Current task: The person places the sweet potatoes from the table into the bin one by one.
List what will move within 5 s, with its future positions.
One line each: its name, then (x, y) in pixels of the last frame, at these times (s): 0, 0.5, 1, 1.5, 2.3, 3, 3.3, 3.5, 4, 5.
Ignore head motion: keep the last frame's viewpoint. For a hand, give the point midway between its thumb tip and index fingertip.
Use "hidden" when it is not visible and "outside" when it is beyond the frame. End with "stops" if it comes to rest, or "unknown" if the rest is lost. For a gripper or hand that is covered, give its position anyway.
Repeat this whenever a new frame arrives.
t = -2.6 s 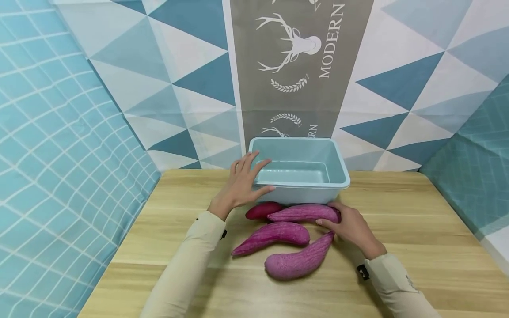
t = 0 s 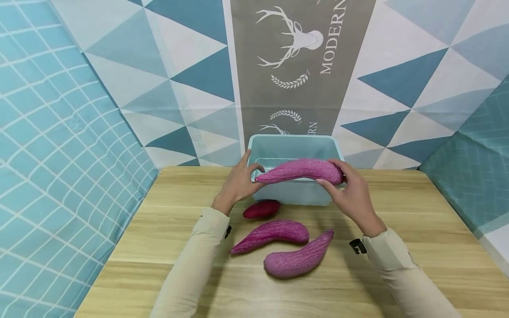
long light purple sweet potato: (301, 170) (297, 156) (297, 159) (299, 177) stops
long magenta sweet potato: (272, 231) (272, 231) (272, 231) (272, 231) (272, 231) (272, 231) (272, 231) (272, 231) (271, 230) (276, 222)
right hand: (321, 172) (315, 159) (314, 159) (314, 166) (312, 202) (294, 224) (289, 224) (287, 227) (287, 231) (294, 223)

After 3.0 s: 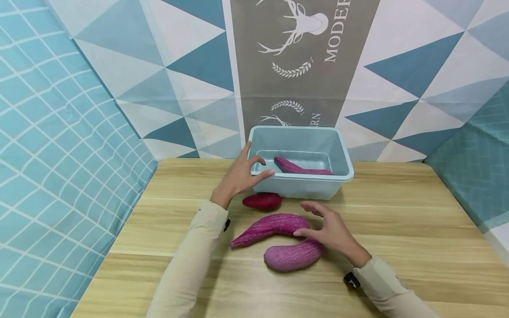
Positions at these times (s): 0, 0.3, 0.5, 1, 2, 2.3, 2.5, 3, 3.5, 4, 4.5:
long magenta sweet potato: (272, 225) (272, 225) (272, 225) (271, 225) (277, 217) (281, 205) (284, 197) (293, 173) (297, 154) (307, 168) (315, 172)
right hand: (295, 219) (290, 220) (288, 222) (288, 226) (295, 218) (302, 206) (306, 199) (316, 175) (318, 158) (313, 159) (309, 175)

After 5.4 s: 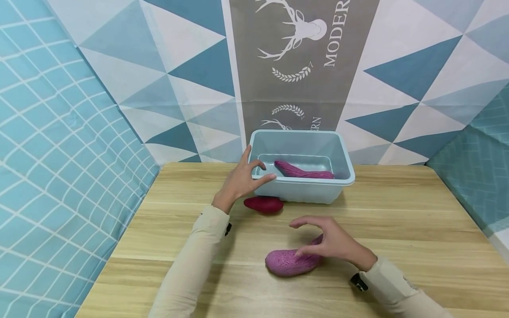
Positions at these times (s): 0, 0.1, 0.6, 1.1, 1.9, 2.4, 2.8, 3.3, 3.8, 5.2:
plump curved light purple sweet potato: (300, 260) (300, 260) (300, 259) (300, 258) (300, 230) (300, 207) (302, 179) (295, 162) (283, 157) (285, 168)
right hand: (289, 241) (288, 246) (289, 264) (288, 267) (286, 236) (287, 214) (290, 185) (282, 160) (287, 147) (261, 209)

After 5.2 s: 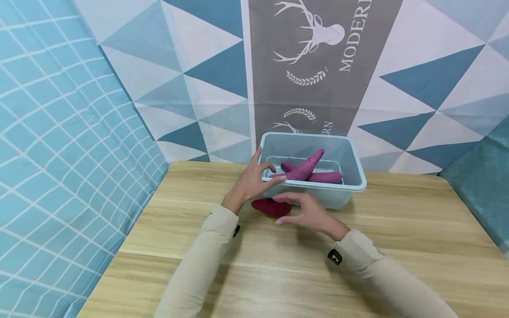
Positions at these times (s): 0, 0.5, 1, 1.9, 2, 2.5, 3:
small dark red sweet potato: (271, 208) (270, 210) (269, 216) (276, 217) (276, 219) (285, 191) (288, 158)
right hand: (271, 211) (264, 213) (264, 219) (271, 220) (271, 220) (280, 192) (281, 158)

